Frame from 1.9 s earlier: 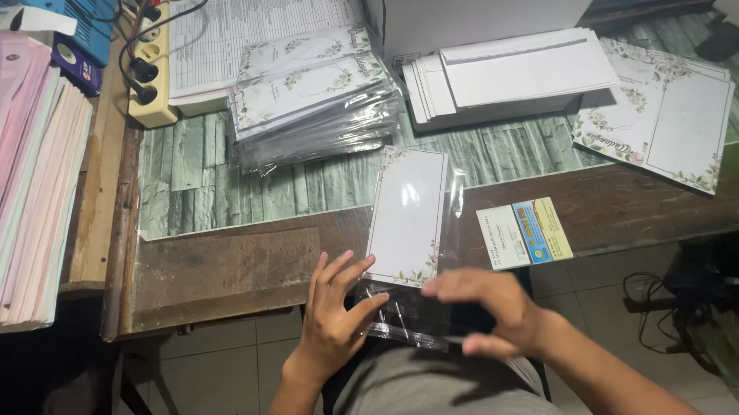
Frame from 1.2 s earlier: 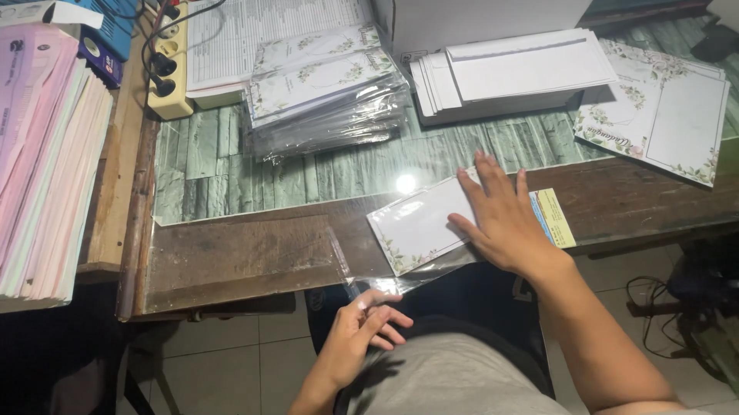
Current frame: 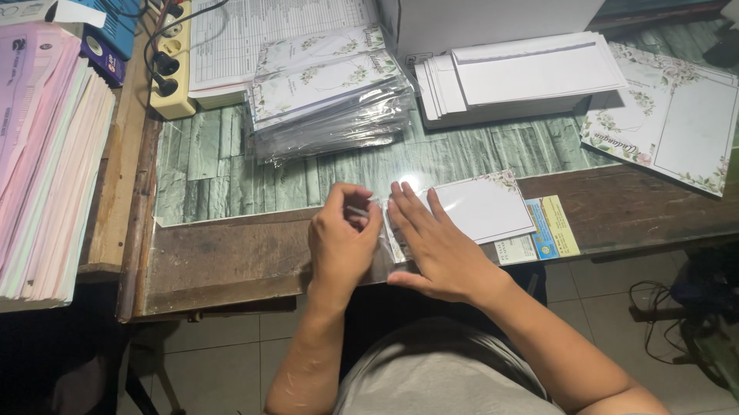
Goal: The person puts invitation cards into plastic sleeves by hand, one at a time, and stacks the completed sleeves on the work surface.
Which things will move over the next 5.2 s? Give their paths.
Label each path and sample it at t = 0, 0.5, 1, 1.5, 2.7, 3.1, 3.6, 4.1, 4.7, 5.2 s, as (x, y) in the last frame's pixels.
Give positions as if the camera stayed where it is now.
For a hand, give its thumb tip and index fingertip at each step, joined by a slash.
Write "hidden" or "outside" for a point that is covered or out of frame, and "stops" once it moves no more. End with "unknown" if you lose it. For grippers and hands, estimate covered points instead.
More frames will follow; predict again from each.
floral invitation card in plastic sleeve: (462, 214) (468, 216) (461, 220) (467, 214) (460, 214) (475, 229) (412, 184) (350, 52) (309, 55) (310, 62)
left hand: (373, 209)/(366, 199) (432, 222)/(442, 196) (510, 277)/(477, 199) (455, 219)/(443, 176) (408, 301)/(425, 261) (439, 252)/(435, 240) (399, 154)/(363, 77) (206, 52)/(188, 42) (235, 65)/(244, 61) (246, 71)/(253, 66)
right hand: (379, 290)/(387, 204) (511, 204)/(506, 201) (497, 214)/(497, 211) (435, 297)/(462, 290) (437, 279)/(440, 279) (514, 264)/(521, 255) (464, 123)/(508, 51) (425, 17)/(434, 15) (378, 34)/(389, 24) (367, 17)/(357, 3)

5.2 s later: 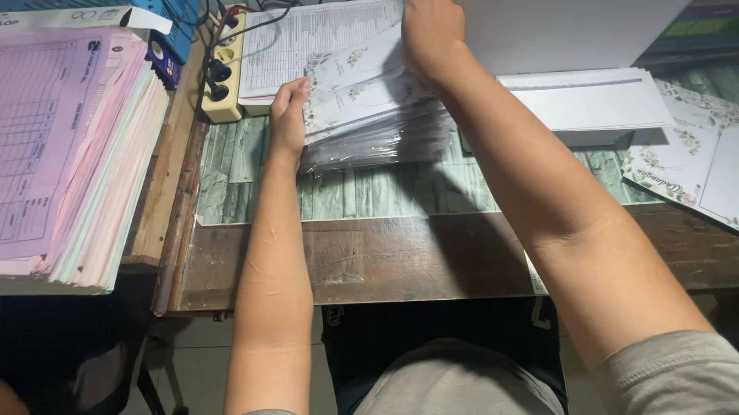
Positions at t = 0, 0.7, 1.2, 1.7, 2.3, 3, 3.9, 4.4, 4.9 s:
floral invitation card in plastic sleeve: (364, 78) (343, 63) (328, 44) (185, 160) (213, 200) (221, 190) (245, 179) stops
bunch of sleeved floral invitations: hidden hidden (329, 129) (329, 129) (329, 129) (329, 129) (388, 110) (400, 107) (345, 86)
left hand: (306, 83)/(310, 78) (294, 82)/(303, 71) (292, 81)/(275, 81) (191, 217)/(167, 206) (229, 249)/(182, 257) (278, 207)/(228, 189) (388, 167)/(376, 52) (379, 147)/(392, 66) (319, 126)/(306, 97)
right hand: (422, 40)/(414, 26) (392, 52)/(423, 17) unknown

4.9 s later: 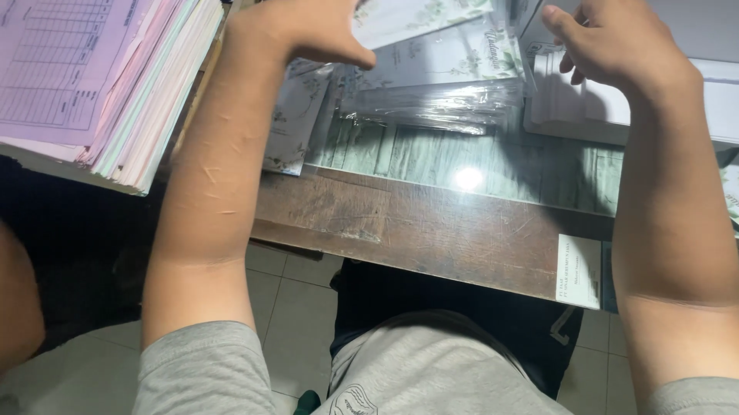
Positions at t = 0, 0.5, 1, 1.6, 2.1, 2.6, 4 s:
bunch of sleeved floral invitations: (404, 17) (291, 102) (290, 104) (281, 106) (270, 110) (270, 110) hidden
bunch of sleeved floral invitations: (433, 60) (433, 60) (433, 60) (433, 60) (446, 58) (442, 67) (265, 79)
left hand: (368, 66)/(360, 31) (333, 120)/(269, 83) (321, 120)/(265, 74) (304, 112)/(266, 67) (439, 108)/(433, 15) (403, 31)/(359, 13) (234, 147)/(166, 131)
right hand: (548, 10)/(577, 70) (529, 31)/(557, 69) (528, 14)/(559, 37) (493, 29)/(521, 42) (506, 54)/(526, 73) (506, 52)/(515, 57) (320, 1)/outside

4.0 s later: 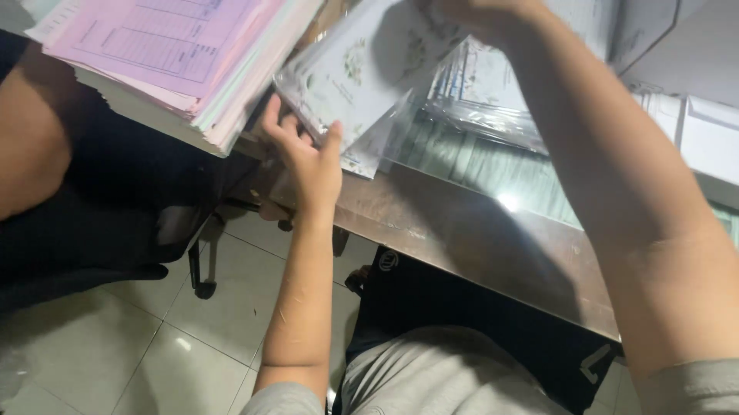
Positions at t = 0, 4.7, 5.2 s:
bunch of sleeved floral invitations: (364, 67) (406, 101) (406, 101)
left hand: (334, 126)/(278, 99) (587, 155)/(612, 114) (589, 145)/(617, 106)

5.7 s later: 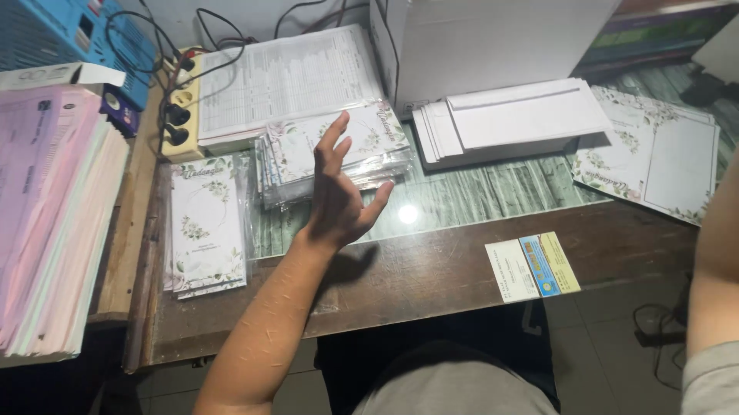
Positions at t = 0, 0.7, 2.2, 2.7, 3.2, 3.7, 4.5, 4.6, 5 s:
clear plastic sleeve: hidden (419, 291) (373, 304) (384, 301) (382, 305) (392, 279) (382, 287) stops
folded floral invitation card: hidden hidden (473, 176) (433, 158) (411, 156) (417, 143) (411, 151) (406, 148) (397, 144)
left hand: (391, 180)/(354, 138) (399, 204)/(390, 187) (344, 188)/(409, 166) (408, 202)/(403, 191) (405, 196)/(403, 173) (406, 190)/(399, 181) (423, 221)/(387, 156) (402, 218)/(385, 167) (374, 216)/(399, 185)
right hand: (649, 9)/(655, 55) (479, 292)/(474, 266) (506, 103)/(499, 102) (475, 64)/(449, 76) (439, 125)/(443, 116) (443, 170)/(435, 173) (441, 187)/(428, 178) (447, 175)/(443, 170) (455, 164)/(459, 163)

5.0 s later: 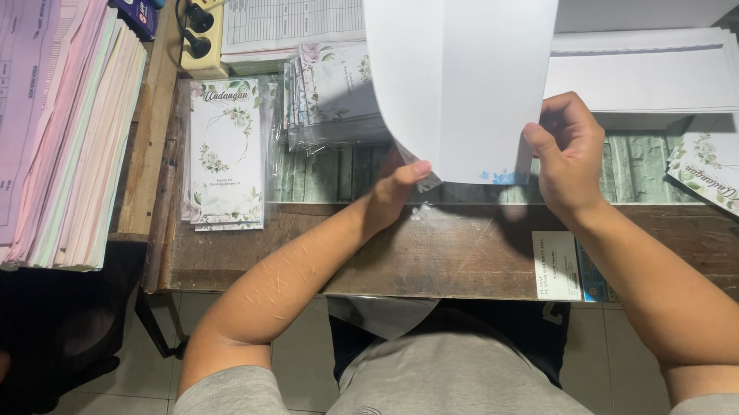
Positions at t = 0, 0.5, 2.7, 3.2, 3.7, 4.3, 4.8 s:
clear plastic sleeve: (404, 256) (406, 258) (418, 248) (409, 243) (471, 231) (368, 222) (441, 215)
folded floral invitation card: (460, 86) (507, 86) hidden hidden hidden (480, 210) (475, 290)
left hand: (414, 174)/(451, 141) (480, 188)/(444, 104) (425, 190)/(429, 173) (421, 187)/(425, 175) (423, 144)/(410, 122) (446, 164)/(438, 165) (436, 138)/(423, 131)
right hand: (529, 124)/(535, 124) (512, 131)/(520, 122) unknown

